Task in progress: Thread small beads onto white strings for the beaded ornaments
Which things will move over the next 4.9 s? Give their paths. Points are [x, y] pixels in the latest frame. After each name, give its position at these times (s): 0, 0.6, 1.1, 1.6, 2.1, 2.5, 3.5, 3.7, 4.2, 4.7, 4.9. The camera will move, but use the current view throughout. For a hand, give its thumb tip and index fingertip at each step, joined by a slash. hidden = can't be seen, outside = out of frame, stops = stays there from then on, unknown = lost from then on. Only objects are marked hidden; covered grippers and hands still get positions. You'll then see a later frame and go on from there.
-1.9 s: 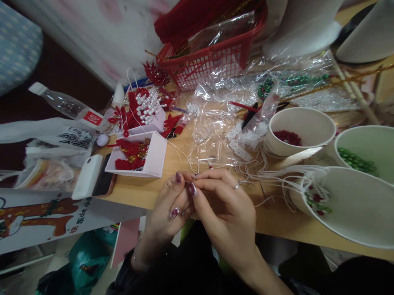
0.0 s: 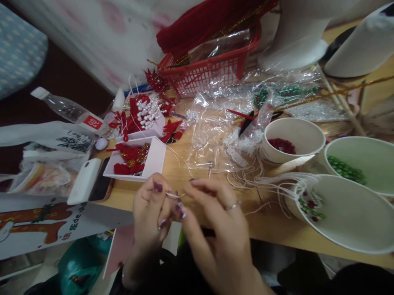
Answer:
white string with small beads: [174, 195] [181, 192] [180, 198] [183, 193] [185, 191] [184, 191] [188, 193] [182, 190] [163, 179] [189, 193] [188, 192]
left hand: [159, 179]/[167, 194] [171, 177]/[176, 164] [160, 168]/[160, 192] [176, 178]/[176, 182] [182, 184]/[185, 186] [183, 184]/[185, 187] [187, 192]/[182, 189] [179, 185]/[173, 187] [119, 177]/[117, 186] [188, 188]/[183, 187] [189, 187]/[186, 189]
right hand: [191, 203]/[186, 188] [191, 203]/[179, 201] [190, 206]/[179, 205] [193, 201]/[182, 202] [196, 200]/[184, 198] [195, 201]/[184, 199] [194, 199]/[183, 194] [196, 195]/[188, 195] [221, 179]/[214, 172] [196, 198]/[186, 192] [197, 198]/[186, 197]

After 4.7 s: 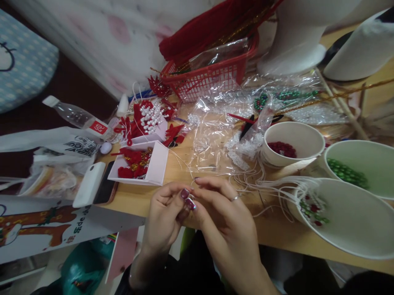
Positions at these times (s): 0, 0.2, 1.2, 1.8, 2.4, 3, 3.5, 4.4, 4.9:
white string with small beads: [191, 197] [190, 196] [192, 193] [185, 189] [192, 190] [189, 188] stops
left hand: [189, 192]/[185, 190] [190, 191]/[188, 193] [181, 178]/[190, 172] [182, 176]/[194, 158] [187, 177]/[196, 160] stops

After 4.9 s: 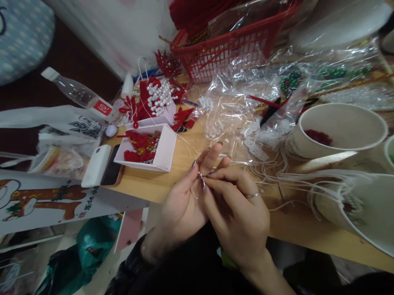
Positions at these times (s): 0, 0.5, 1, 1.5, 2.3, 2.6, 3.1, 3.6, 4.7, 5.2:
white string with small beads: [201, 175] [210, 179] [233, 189] [207, 183] [198, 186] [170, 174] [208, 182] [207, 177] [211, 172] [200, 166]
left hand: [199, 165]/[211, 144] [200, 167]/[210, 152] [202, 169]/[208, 161] [194, 180]/[203, 174] [184, 179]/[181, 179] [97, 167]/[120, 193] [201, 173]/[204, 181] [200, 165]/[198, 166] [203, 170]/[209, 170] [187, 119]/[188, 123]
right hand: [206, 185]/[202, 182] [221, 189]/[214, 184] [240, 182]/[239, 180] [216, 187]/[208, 188] [214, 187]/[210, 188] [240, 172]/[234, 167] [215, 191]/[208, 182] [218, 191]/[213, 189] [218, 181]/[214, 183] [214, 176]/[209, 182]

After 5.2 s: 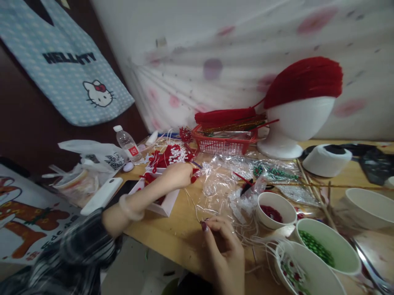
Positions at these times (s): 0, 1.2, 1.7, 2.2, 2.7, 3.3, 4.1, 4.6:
white string with small beads: [197, 215] [199, 217] [216, 226] [220, 225] [220, 226] [224, 225] [187, 208] [178, 204]
left hand: [193, 177]/[192, 179] [207, 169]/[204, 168] [217, 200]/[209, 217] [221, 211]/[217, 225] [220, 213]/[216, 227] [222, 220]/[222, 226] [169, 186]/[166, 201] [148, 178]/[145, 196]
right hand: [205, 225]/[201, 229] [207, 224]/[203, 231] [219, 236]/[216, 235] [224, 235]/[221, 234] [224, 235]/[221, 234] [224, 233]/[221, 230] [215, 232]/[211, 228] [210, 231]/[211, 235]

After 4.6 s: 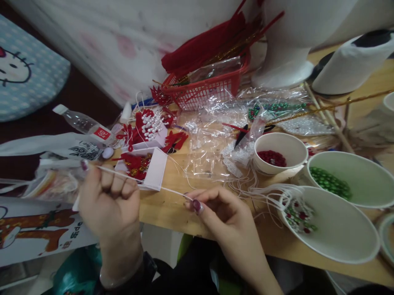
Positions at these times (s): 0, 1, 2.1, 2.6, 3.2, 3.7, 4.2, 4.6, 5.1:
white string with small beads: [148, 183] [164, 184] [164, 187] [164, 187] [162, 186] [161, 185] [166, 186] [203, 205] [198, 190]
left hand: [100, 162]/[96, 187] [119, 159]/[115, 178] [118, 159]/[116, 178] [119, 158]/[117, 177] [119, 160]/[118, 178] [120, 160]/[118, 175] [132, 165]/[133, 179] [202, 208]/[201, 212] [169, 136]/[164, 128]
right hand: [195, 201]/[197, 205] [207, 207]/[188, 192] [200, 205]/[189, 194] [198, 207]/[189, 197] [195, 206]/[189, 197] [196, 203]/[193, 197] [191, 200]/[194, 194] [198, 213]/[193, 219] [221, 194]/[212, 205]

